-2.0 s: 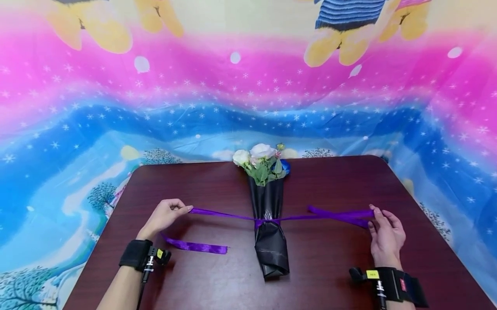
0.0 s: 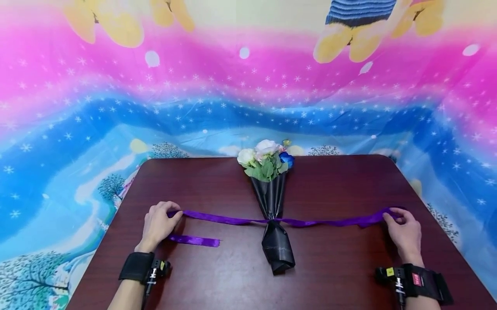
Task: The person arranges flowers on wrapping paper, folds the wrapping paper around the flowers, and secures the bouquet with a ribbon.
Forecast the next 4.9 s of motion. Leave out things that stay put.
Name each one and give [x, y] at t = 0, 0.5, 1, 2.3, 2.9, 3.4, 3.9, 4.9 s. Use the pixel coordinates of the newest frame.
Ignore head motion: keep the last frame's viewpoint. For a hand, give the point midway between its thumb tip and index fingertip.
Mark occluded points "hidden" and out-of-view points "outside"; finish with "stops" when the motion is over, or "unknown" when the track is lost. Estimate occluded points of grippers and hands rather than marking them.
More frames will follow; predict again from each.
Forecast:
left hand: [180, 212] [196, 212] [211, 216] [233, 223] [226, 222] [225, 217] [252, 201] [267, 191]
right hand: [390, 212] [374, 207] [357, 206] [325, 221] [327, 219] [327, 220] [327, 221] [334, 206]

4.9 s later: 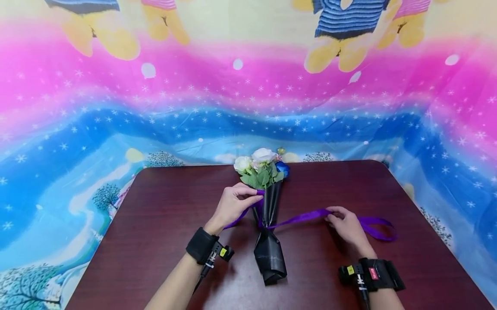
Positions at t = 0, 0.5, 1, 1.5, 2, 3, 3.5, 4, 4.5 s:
purple satin ribbon: [267, 227] [265, 227] [263, 227] [264, 226] [263, 211] [265, 210] [267, 212] [263, 211] [262, 211]
left hand: [261, 197] [264, 202] [261, 203] [264, 206] [264, 206] [265, 200] [269, 203] [254, 200] [249, 210]
right hand: [329, 211] [334, 173] [339, 150] [273, 162] [250, 181] [267, 208] [265, 211] [269, 209] [270, 211]

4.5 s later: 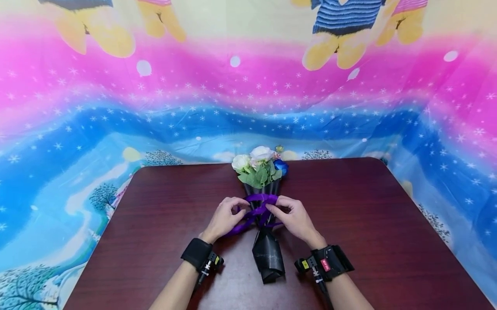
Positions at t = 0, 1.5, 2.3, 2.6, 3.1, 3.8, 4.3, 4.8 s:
left hand: [247, 209] [235, 190] [269, 192] [277, 217] [269, 228] [269, 208] [264, 208] [266, 216]

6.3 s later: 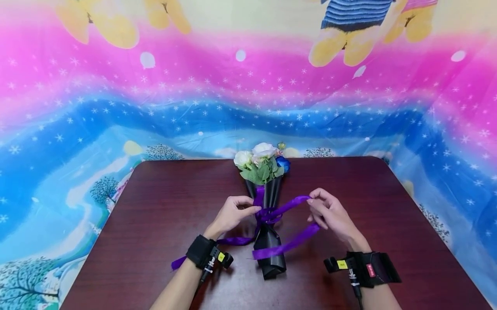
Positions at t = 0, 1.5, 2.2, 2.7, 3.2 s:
right hand: [311, 202] [265, 226] [270, 210] [273, 214] [278, 218]

